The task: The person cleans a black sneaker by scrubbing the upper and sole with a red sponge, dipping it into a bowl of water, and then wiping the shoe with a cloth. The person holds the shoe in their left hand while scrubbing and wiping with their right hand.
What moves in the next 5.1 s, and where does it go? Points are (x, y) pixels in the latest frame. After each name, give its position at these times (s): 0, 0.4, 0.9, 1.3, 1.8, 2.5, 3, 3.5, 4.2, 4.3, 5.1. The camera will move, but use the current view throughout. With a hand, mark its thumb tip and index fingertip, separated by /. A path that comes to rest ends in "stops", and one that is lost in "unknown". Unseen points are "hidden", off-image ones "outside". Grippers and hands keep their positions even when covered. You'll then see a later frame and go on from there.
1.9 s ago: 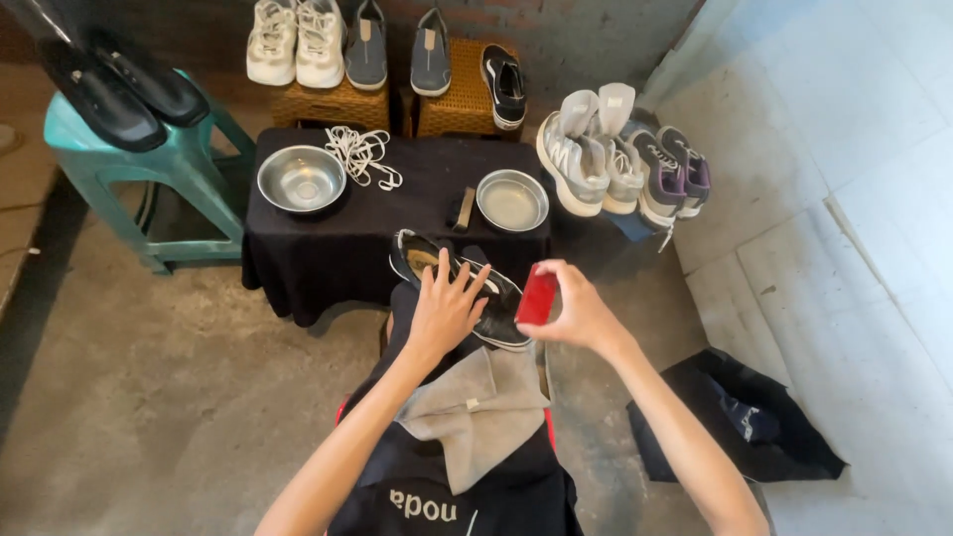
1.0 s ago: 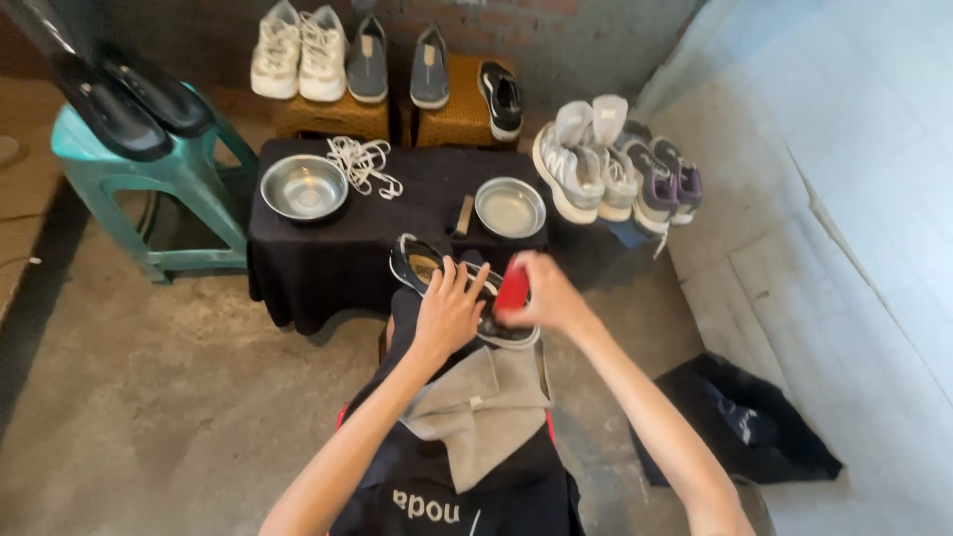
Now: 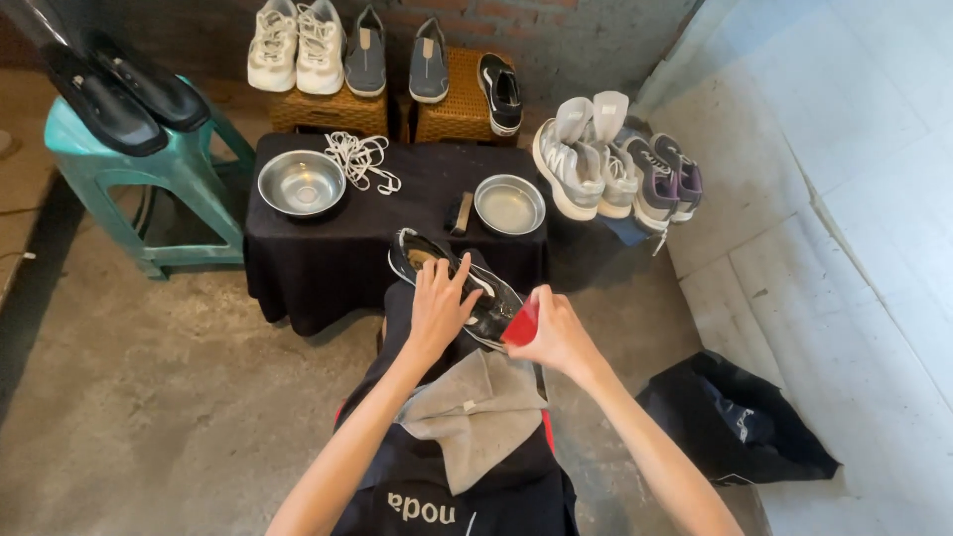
red scrubbing sponge: (523, 325) (522, 325) (534, 323) (530, 324) (537, 292) (524, 295) (522, 302) (524, 281) (518, 286) (520, 296) (512, 307)
left hand: (478, 290)/(466, 259) (480, 293)/(469, 260) (489, 298)/(480, 251) (486, 301)/(475, 253) (484, 300)/(471, 257) (483, 302)/(470, 267) (483, 301)/(472, 269) (480, 299)/(469, 268) (482, 291)/(470, 258) (483, 285)/(475, 252) (481, 269)/(477, 249)
right hand: (503, 357)/(532, 308) (509, 358)/(530, 308) (514, 361)/(540, 311) (515, 365)/(537, 317) (519, 326)/(546, 283) (508, 329)/(534, 284) (510, 334)/(531, 287) (507, 317)/(534, 273) (499, 322)/(523, 275) (502, 328)/(530, 278) (491, 349)/(520, 296)

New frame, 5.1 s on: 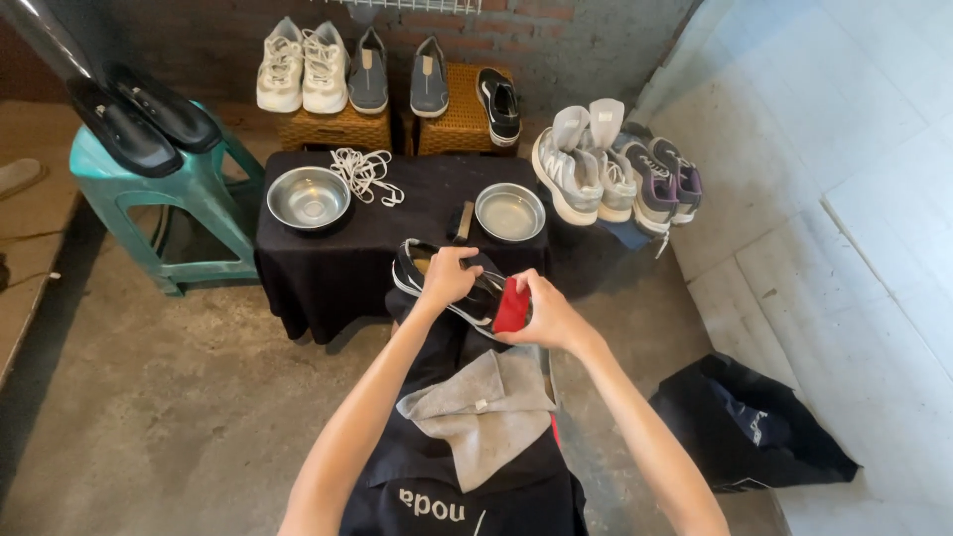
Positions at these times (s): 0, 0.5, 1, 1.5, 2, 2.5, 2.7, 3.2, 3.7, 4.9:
red scrubbing sponge: (512, 307) (523, 279) (512, 320) (505, 331) (526, 303) (539, 293) (535, 297) (525, 303) (521, 314) (518, 271)
left hand: (483, 271)/(479, 252) (480, 271)/(478, 252) (479, 270)/(473, 246) (476, 269)/(467, 244) (478, 265)/(465, 237) (475, 260)/(457, 234) (480, 261)/(457, 234) (475, 262)/(453, 235) (478, 267)/(457, 235) (478, 271)/(461, 238)
right hand: (493, 348)/(520, 295) (504, 307)/(534, 267) (499, 358)/(518, 305) (488, 367)/(512, 320) (503, 329)/(538, 296) (515, 318)/(549, 289) (512, 321)/(546, 290) (506, 332)/(535, 291) (503, 346)/(531, 304) (503, 305)/(523, 255)

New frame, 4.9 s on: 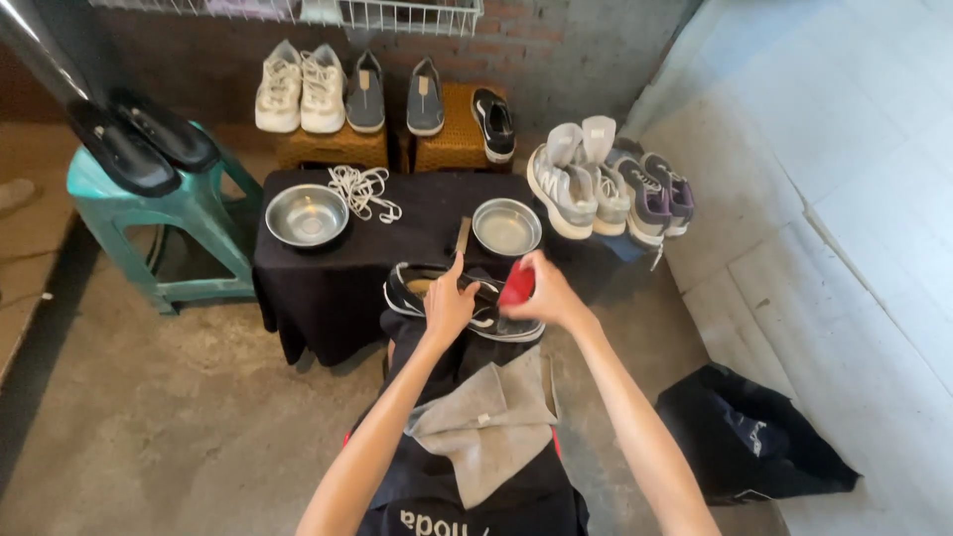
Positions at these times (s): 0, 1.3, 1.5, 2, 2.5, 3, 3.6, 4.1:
red scrubbing sponge: (517, 286) (519, 306) (527, 311) (519, 331) (522, 338) (530, 311) (530, 329) (515, 304)
right hand: (503, 320)/(521, 270) (504, 344)/(526, 299) (512, 343)/(536, 299) (502, 362)/(527, 315) (504, 373)/(530, 325) (511, 345)/(539, 300) (516, 370)/(535, 317) (501, 343)/(519, 292)

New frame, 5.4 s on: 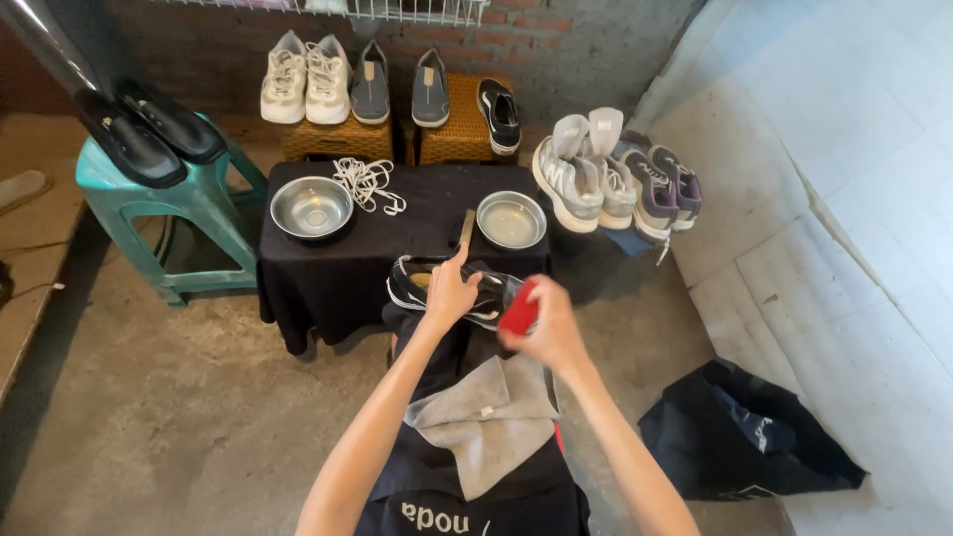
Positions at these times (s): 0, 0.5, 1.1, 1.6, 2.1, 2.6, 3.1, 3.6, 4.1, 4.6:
red scrubbing sponge: (521, 308) (560, 261) (452, 215) (455, 190) (463, 196) stops
grey cloth: (485, 418) (485, 418) (485, 418) (485, 418) (485, 418) (497, 412) (514, 321) (523, 343) (517, 326) (519, 327)
left hand: (478, 275)/(463, 243) (476, 283)/(461, 250) (463, 296)/(454, 269) (470, 297)/(461, 268) (470, 292)/(462, 263) (476, 286)/(464, 257) (471, 288)/(460, 258) (479, 289)/(470, 257) stops
right hand: (502, 337)/(530, 301) (536, 269)/(578, 244) (433, 234)/(453, 198) (441, 198)/(465, 167) (458, 178)/(489, 163) (475, 412)/(464, 403) (491, 290)/(493, 269) (520, 333)/(525, 335) (507, 315)/(520, 319) (507, 306)/(510, 287)

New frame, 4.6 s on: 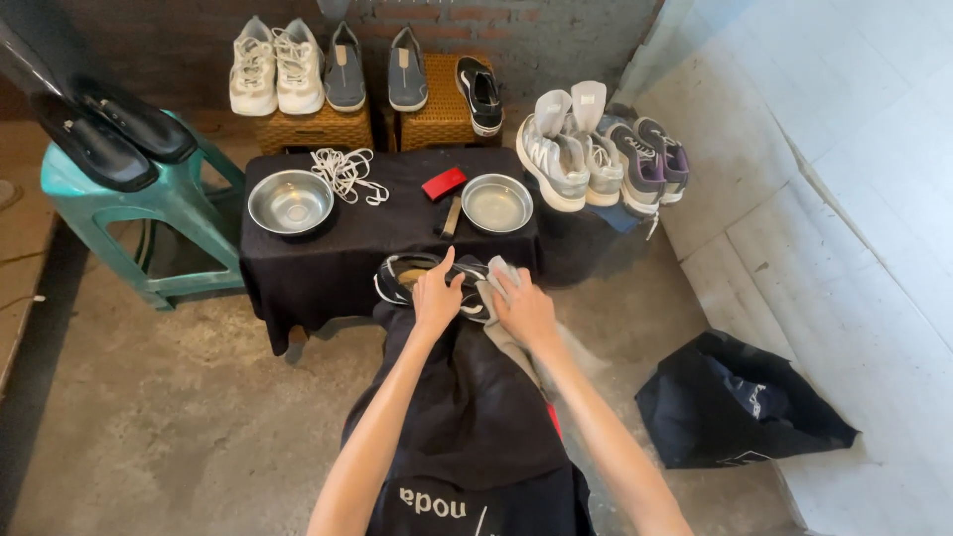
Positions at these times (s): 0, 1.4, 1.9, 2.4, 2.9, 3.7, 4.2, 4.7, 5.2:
black sneaker with white stripe: (451, 289) (448, 284) (453, 282) (476, 314) (483, 314) (483, 321) (478, 314) (473, 314) (479, 322)
grey cloth: (509, 313) (520, 299) (533, 349) (499, 289) (506, 345) (534, 289) (509, 361) (489, 341) (531, 297)
left hand: (461, 277)/(450, 247) (472, 282)/(452, 243) (461, 275)/(475, 247) (477, 285)/(459, 252) (465, 299)/(451, 270) (480, 309)/(474, 277) (459, 303)/(454, 273) (431, 282)/(450, 267) (495, 320)/(479, 270)
right hand: (493, 295)/(496, 275) (518, 283)/(534, 265) (530, 330)/(540, 329) (497, 276)/(506, 265) (509, 346)/(516, 329) (533, 289)/(534, 250) (485, 394)/(465, 356) (466, 362)/(459, 318) (532, 304)/(543, 281)

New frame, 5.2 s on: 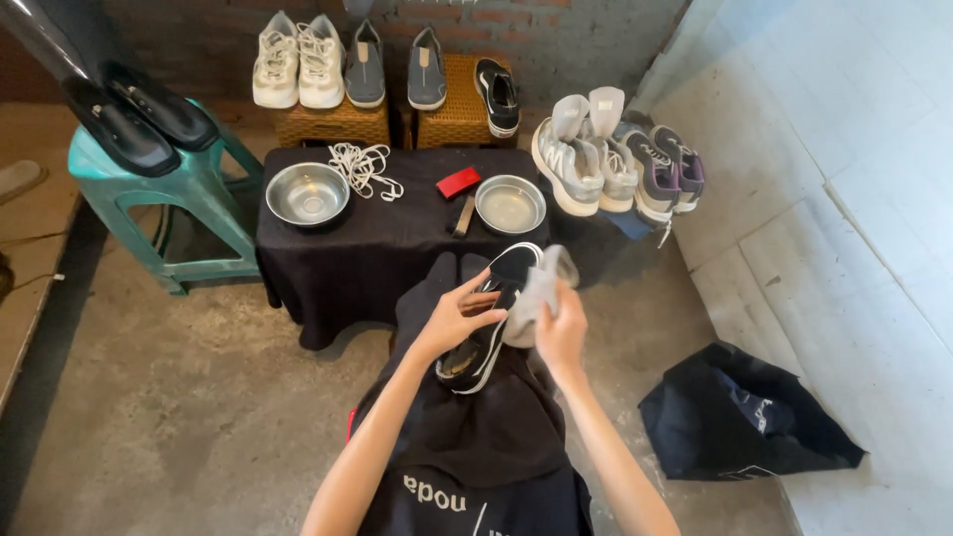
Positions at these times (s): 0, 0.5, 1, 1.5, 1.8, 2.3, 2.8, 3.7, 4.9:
black sneaker with white stripe: (488, 319) (485, 309) (467, 293) (470, 299) (469, 300) (471, 295) (467, 300) stops
grey cloth: (539, 298) (507, 373) (491, 276) (511, 330) (481, 256) (487, 343) (486, 305) (501, 351) (502, 280)
left hand: (504, 318)/(490, 268) (472, 299)/(473, 268) (453, 276)/(445, 248) (457, 285)/(452, 255) (456, 285)/(446, 252) (457, 281)/(447, 253) (452, 285)/(445, 251) (449, 289)/(445, 257) (461, 295)/(449, 255)
right hand: (541, 303)/(553, 281) (502, 400)/(480, 368) (474, 285)/(479, 255) (501, 337)/(503, 307) (472, 255)/(479, 243) (498, 369)/(473, 333) (475, 323)/(475, 289) (478, 383)/(462, 340) (497, 256)/(477, 243)

